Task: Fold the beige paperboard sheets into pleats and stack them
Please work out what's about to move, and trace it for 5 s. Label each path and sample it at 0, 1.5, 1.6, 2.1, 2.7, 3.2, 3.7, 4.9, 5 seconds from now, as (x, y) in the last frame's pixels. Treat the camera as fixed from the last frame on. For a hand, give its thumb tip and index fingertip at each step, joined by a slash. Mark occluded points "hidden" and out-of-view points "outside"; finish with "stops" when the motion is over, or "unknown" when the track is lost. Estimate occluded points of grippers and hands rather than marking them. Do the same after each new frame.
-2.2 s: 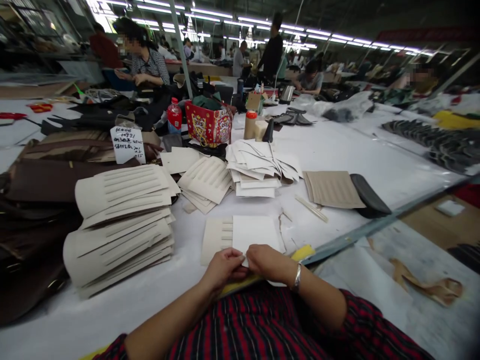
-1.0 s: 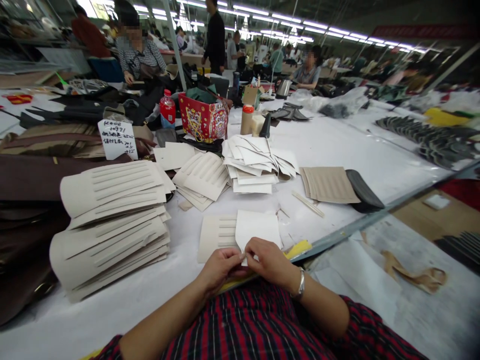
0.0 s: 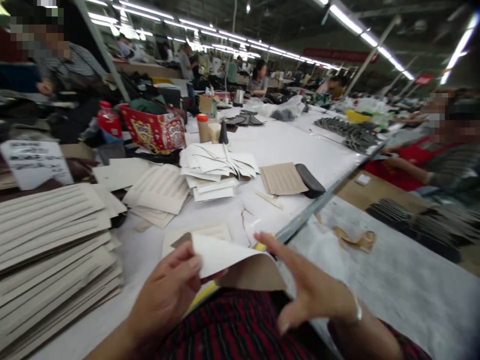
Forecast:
beige sheet with white underside: (233, 264) (195, 243) (195, 244) (195, 244) (197, 246) (196, 248) (197, 246) stops
left hand: (200, 260)/(209, 247) (179, 259)/(175, 256) (180, 259)/(176, 257) (179, 260)/(176, 257) (171, 265)/(172, 260) (167, 271)/(169, 266) (176, 272)/(185, 253) (225, 270)/(235, 261) (225, 271)/(235, 261)
right hand: (276, 279)/(269, 239) (228, 253)/(234, 255) (229, 253)/(234, 255) (229, 254)/(234, 255) (228, 254)/(234, 256) (227, 255)/(234, 256) (228, 255)/(233, 256) (228, 244)/(232, 246) (228, 241)/(231, 244)

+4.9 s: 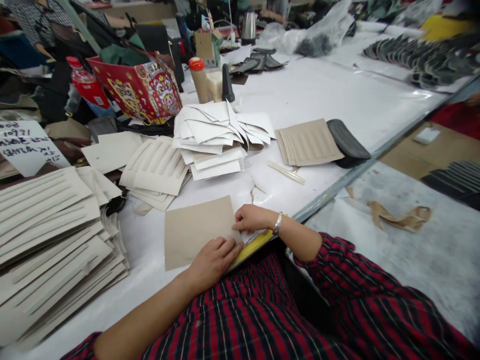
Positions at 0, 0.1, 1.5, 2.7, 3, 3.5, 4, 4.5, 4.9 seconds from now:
beige sheet with white underside: (199, 231) (200, 230) (200, 230) (197, 233) (197, 233) (196, 233) (200, 230) (195, 237) (190, 238)
left hand: (233, 258)/(244, 247) (232, 259)/(244, 247) (235, 255)/(241, 248) (232, 242)/(236, 240) (233, 240)/(233, 240) (233, 238)/(233, 237) (215, 243)/(222, 232) (202, 280)/(213, 259) (166, 288)/(176, 273)
right hand: (235, 229)/(240, 231) (235, 226)/(239, 228) (234, 224)/(229, 224) (229, 216)/(230, 210) (228, 206)/(228, 203) (227, 198)/(227, 199) (232, 202)/(223, 196) (234, 260)/(225, 255) (227, 261)/(213, 256)

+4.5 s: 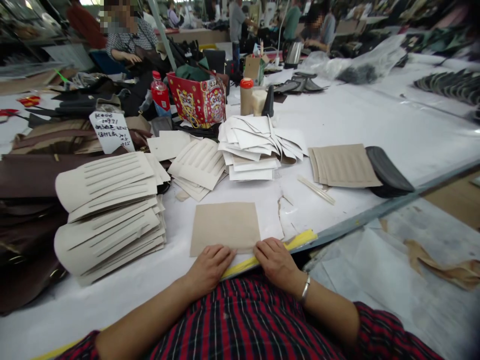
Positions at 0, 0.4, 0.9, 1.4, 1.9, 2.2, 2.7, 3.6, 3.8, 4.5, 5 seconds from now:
left hand: (225, 269)/(237, 253) (195, 267)/(204, 257) (219, 248)/(213, 245) (206, 234)/(204, 231) (201, 228)/(202, 225) (228, 235)/(233, 226) (228, 228)/(235, 218) (204, 216)/(202, 204) (205, 217)/(204, 206) (198, 218)/(197, 212) (198, 221)/(195, 216)
right hand: (258, 259)/(250, 251) (251, 257)/(239, 249) (240, 246)/(237, 238) (239, 232)/(236, 226) (234, 230)/(230, 223) (242, 227)/(233, 222) (239, 219)/(232, 214) (237, 221)/(232, 215) (237, 221)/(232, 215) stops

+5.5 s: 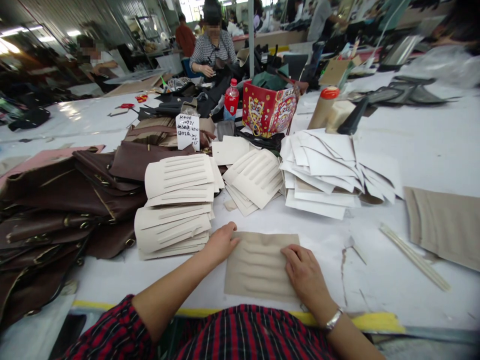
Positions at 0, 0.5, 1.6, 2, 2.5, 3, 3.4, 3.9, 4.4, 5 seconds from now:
left hand: (236, 238)/(236, 234) (231, 239)/(239, 228) (259, 240)/(253, 235) (257, 236)/(249, 233) (254, 234)/(248, 233) (244, 234)/(241, 230) (242, 236)/(239, 234) (239, 232)/(237, 231) (243, 258)/(244, 238) (249, 263)/(243, 237)
right hand: (289, 261)/(282, 252) (291, 261)/(282, 250) (282, 255)/(270, 241) (277, 249)/(269, 239) (271, 249)/(261, 239) (254, 247)/(247, 241) (251, 245)/(246, 238) (252, 245)/(246, 238) (257, 248)/(249, 237) (276, 248)/(270, 239)

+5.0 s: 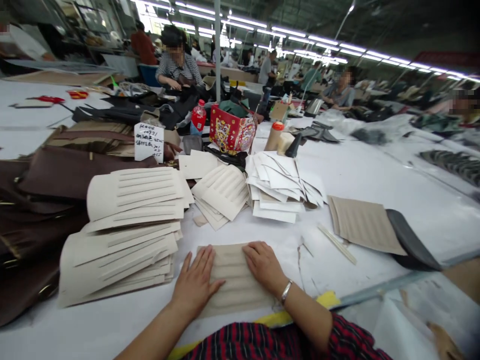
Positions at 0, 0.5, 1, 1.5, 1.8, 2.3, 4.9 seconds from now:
beige sheet with white underside: (231, 278) (235, 273) (238, 274) (237, 275) (234, 263) (241, 264) (235, 268)
flat cream creasing stick: (337, 243) (337, 243) (337, 243) (337, 243) (328, 235) (302, 242) (235, 292)
left hand: (224, 279)/(216, 252) (236, 270)/(233, 245) (238, 267)/(237, 245) (248, 270)/(248, 249) (276, 273)/(276, 249) (259, 290)/(256, 255) (210, 271)/(216, 253)
right hand: (249, 257)/(243, 249) (238, 258)/(234, 245) (271, 265)/(263, 248) (297, 254)/(291, 238) (340, 241)/(335, 236) (303, 231)/(294, 240) (219, 296)/(219, 302)

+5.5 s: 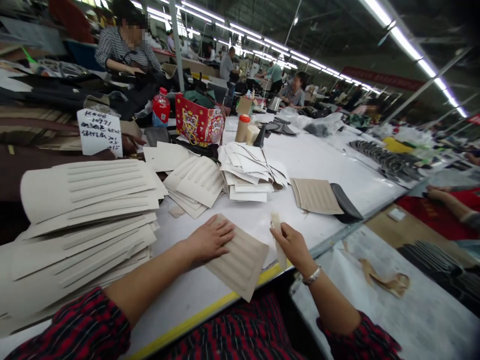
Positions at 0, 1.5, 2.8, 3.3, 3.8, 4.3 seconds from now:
beige sheet with white underside: (237, 256) (229, 245) (225, 245) stops
flat cream creasing stick: (278, 240) (255, 227) (254, 247) (247, 236) (245, 250) (243, 257)
left hand: (232, 255)/(239, 240) (239, 278)/(248, 259) (238, 273)/(231, 241) unknown
right hand: (273, 230)/(279, 239) (250, 222)/(248, 225) (246, 241)/(246, 248) (239, 233)/(239, 239) (235, 241)/(234, 246) (234, 247)/(234, 255)

